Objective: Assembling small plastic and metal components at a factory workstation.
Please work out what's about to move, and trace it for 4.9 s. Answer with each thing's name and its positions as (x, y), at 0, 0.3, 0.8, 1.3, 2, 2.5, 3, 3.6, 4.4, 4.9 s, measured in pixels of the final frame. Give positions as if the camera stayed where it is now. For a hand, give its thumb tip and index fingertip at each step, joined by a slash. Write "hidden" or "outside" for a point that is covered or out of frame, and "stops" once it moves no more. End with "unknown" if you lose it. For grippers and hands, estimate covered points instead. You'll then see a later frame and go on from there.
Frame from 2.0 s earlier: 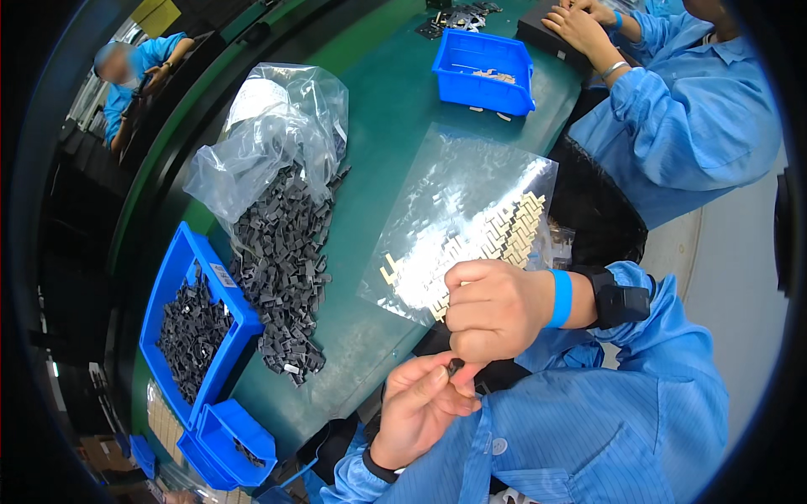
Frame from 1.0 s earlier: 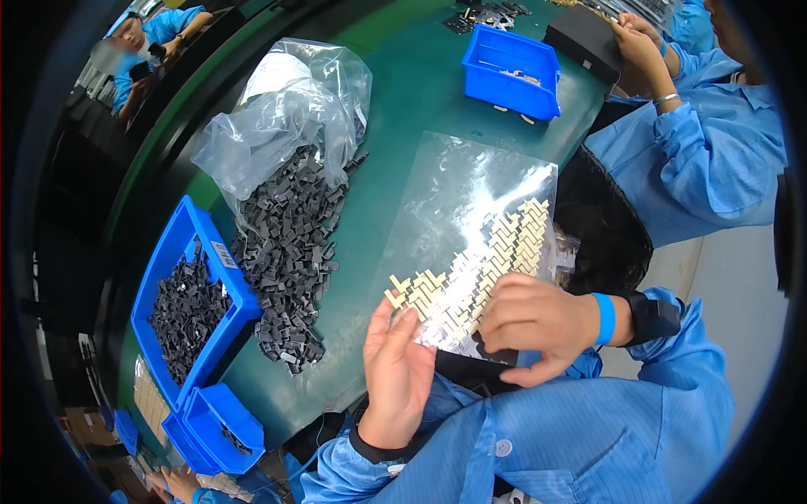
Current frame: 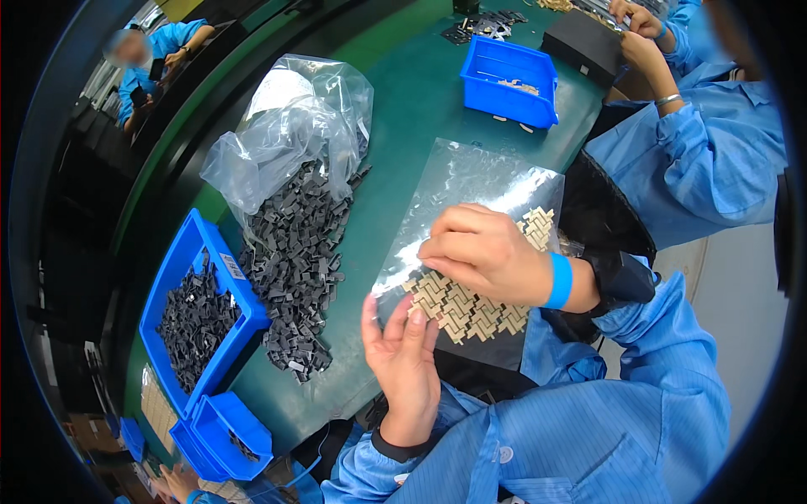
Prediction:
gold and black L-shaped sticker: (421, 261) (449, 307) (463, 337) (476, 364) (470, 349) (455, 349) (465, 346) (522, 281) (474, 280) (489, 273)
left hand: (419, 318)/(388, 296) (401, 350)/(337, 317) (453, 371)/(458, 355) (471, 375)/(474, 365) (463, 362)/(479, 355) (443, 362)/(445, 348) (448, 357)/(467, 349) (451, 384)/(463, 384) (376, 319)/(357, 303) (339, 286)/(332, 271)
right hand: (434, 267)/(434, 257) (472, 318)/(460, 307) (471, 372)/(461, 358) (483, 362)/(485, 353) (490, 364)/(485, 349) (478, 358)/(477, 347) (482, 353)/(479, 347) (540, 287)/(539, 281) (493, 286)/(499, 280) (509, 277)/(511, 273)

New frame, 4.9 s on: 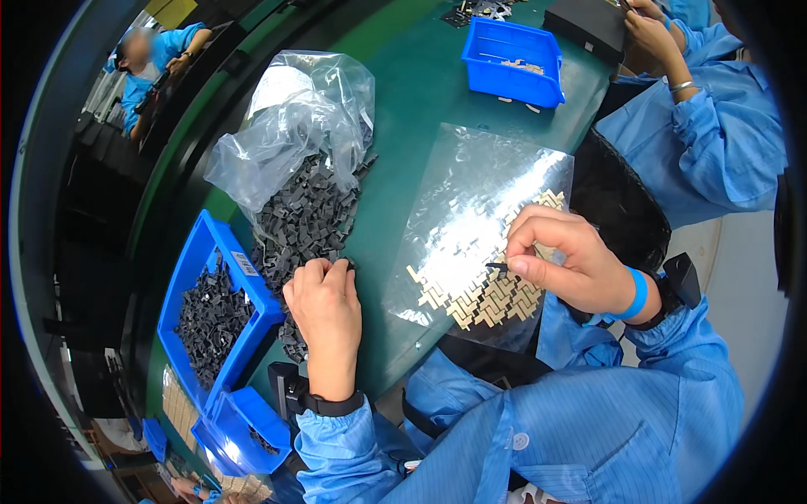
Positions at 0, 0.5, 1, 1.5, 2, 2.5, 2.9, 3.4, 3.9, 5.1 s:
small black plastic part: hidden hidden (311, 270) (451, 345) (465, 338) (463, 332) (454, 329) (453, 331) (454, 331) (462, 345)
gold and black L-shaped sticker: (497, 266) (498, 269) (504, 266) (456, 306) (459, 308) (461, 318) (455, 319) (453, 320) (454, 322) (464, 339)
left hand: (350, 279)/(343, 265) (345, 278)/(347, 267) (311, 276)/(307, 274) (432, 367)/(431, 354) (458, 353)/(448, 309) (455, 357)/(447, 326) (451, 350)/(443, 321) (457, 350)/(445, 322) (444, 350)/(440, 325) (463, 359)/(450, 327)
right hand: (517, 270)/(519, 266) (520, 273)/(521, 271) (523, 270)/(524, 268) (484, 358)/(470, 307) (481, 349)/(472, 306) (486, 338)/(482, 322) (473, 337)/(475, 332) (469, 339)/(477, 334) (464, 342)/(478, 336) (477, 358)/(473, 341)

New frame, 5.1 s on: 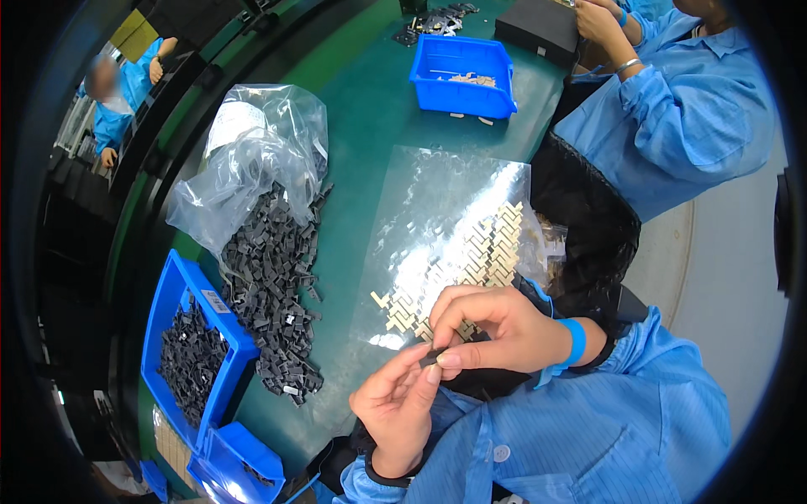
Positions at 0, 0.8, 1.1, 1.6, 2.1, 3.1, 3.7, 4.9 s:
small black plastic part: (432, 359) (435, 356) (443, 348) (324, 444) hidden hidden hidden hidden
gold and black L-shaped sticker: hidden hidden hidden hidden hidden (384, 311) (386, 313) (413, 309)
left hand: (437, 373)/(418, 343) (436, 370)/(430, 338) (423, 367)/(430, 346) (324, 459)/(309, 421) (203, 382)/(180, 367) (381, 330)/(376, 316) (390, 327)/(366, 310) (408, 345)/(393, 328)
right hand: (448, 370)/(443, 354) (436, 357)/(456, 364) (440, 353)/(453, 341) (506, 377)/(503, 328) (505, 343)/(496, 334) (411, 331)/(404, 313) (410, 331)/(406, 317) (435, 318)/(431, 308)

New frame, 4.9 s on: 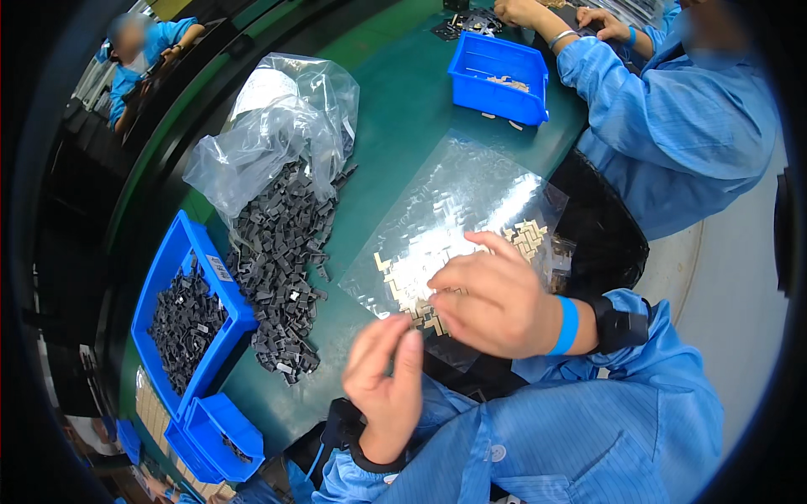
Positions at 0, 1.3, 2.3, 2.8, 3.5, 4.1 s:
gold and black L-shaped sticker: (426, 302) (441, 354) (459, 361) (446, 342) (432, 349) (429, 347)
left hand: (414, 339)/(401, 319) (431, 363)/(437, 353) (450, 372)/(453, 362) (436, 355)/(451, 346) (427, 361)/(423, 345) (430, 363)/(424, 348)
right hand: (447, 315)/(445, 304) (459, 361)/(457, 354) (469, 356)/(475, 349) (528, 313)/(526, 291) (452, 361)/(445, 350) (445, 362)/(441, 353)

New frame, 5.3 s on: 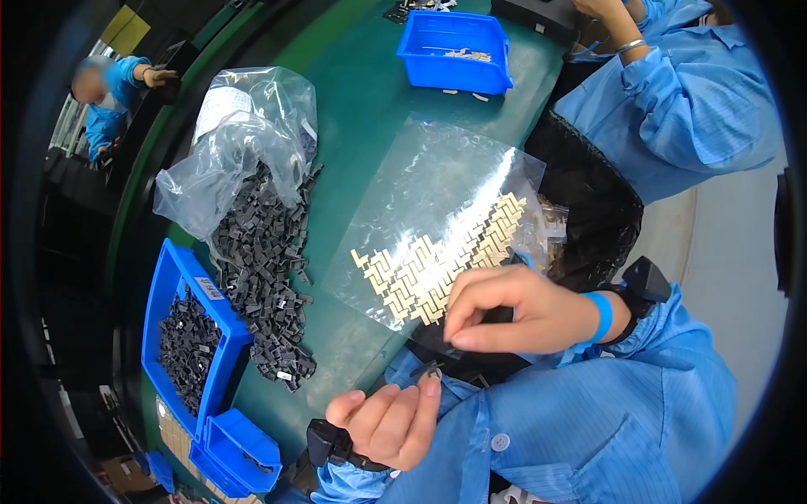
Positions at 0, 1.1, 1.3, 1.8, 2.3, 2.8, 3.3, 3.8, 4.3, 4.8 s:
gold and black L-shaped sticker: (429, 370) (438, 267) (442, 269) (400, 325) (405, 326) (407, 329) stops
left hand: (426, 381)/(436, 386) (311, 283)/(300, 283) (292, 283)/(289, 284) (398, 354)/(409, 331) (408, 362)/(402, 331) unknown
right hand: (465, 349)/(461, 343) (455, 275)/(456, 269) (459, 279)/(458, 267) (432, 363)/(419, 325) (433, 343)/(426, 334) (426, 342)/(427, 337) (425, 347)/(427, 337) unknown

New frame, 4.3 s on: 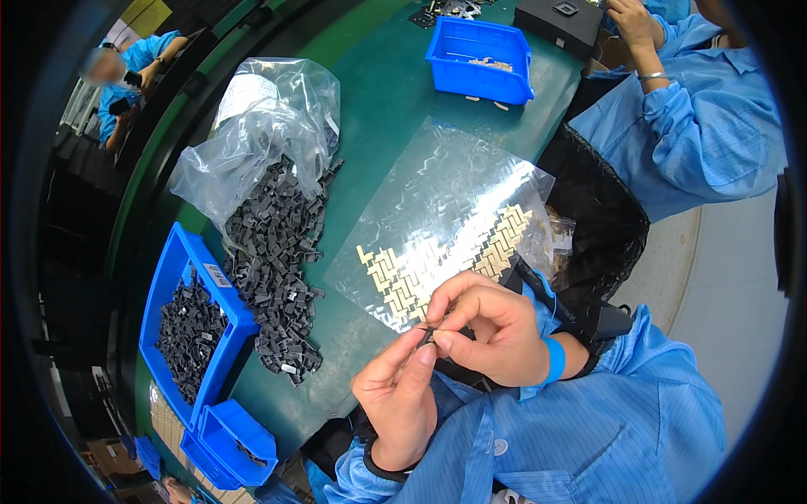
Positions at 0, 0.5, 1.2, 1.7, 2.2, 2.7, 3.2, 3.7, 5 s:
small black plastic part: (427, 339) (425, 336) (432, 357) (431, 351) (443, 360) hidden hidden hidden hidden
gold and black L-shaped sticker: (426, 330) (424, 330) (436, 358) (440, 358) (444, 358) hidden hidden hidden hidden
gold and black L-shaped sticker: hidden hidden hidden hidden hidden hidden hidden (409, 310) (435, 387)
left hand: (422, 358)/(417, 331) (415, 356)/(411, 332) (438, 371)/(410, 320) (436, 368)/(425, 330) (416, 375)/(433, 355) (180, 359)/(136, 350) (392, 362)/(364, 321) (411, 325)/(408, 311) (409, 388)/(442, 379)
right hand: (438, 345)/(444, 337) (436, 348)/(443, 335) (450, 364)/(445, 356) (435, 358)/(450, 353) (448, 373)/(460, 332) outside (428, 317)/(418, 301) (426, 324)/(414, 301) (462, 393)/(456, 384)

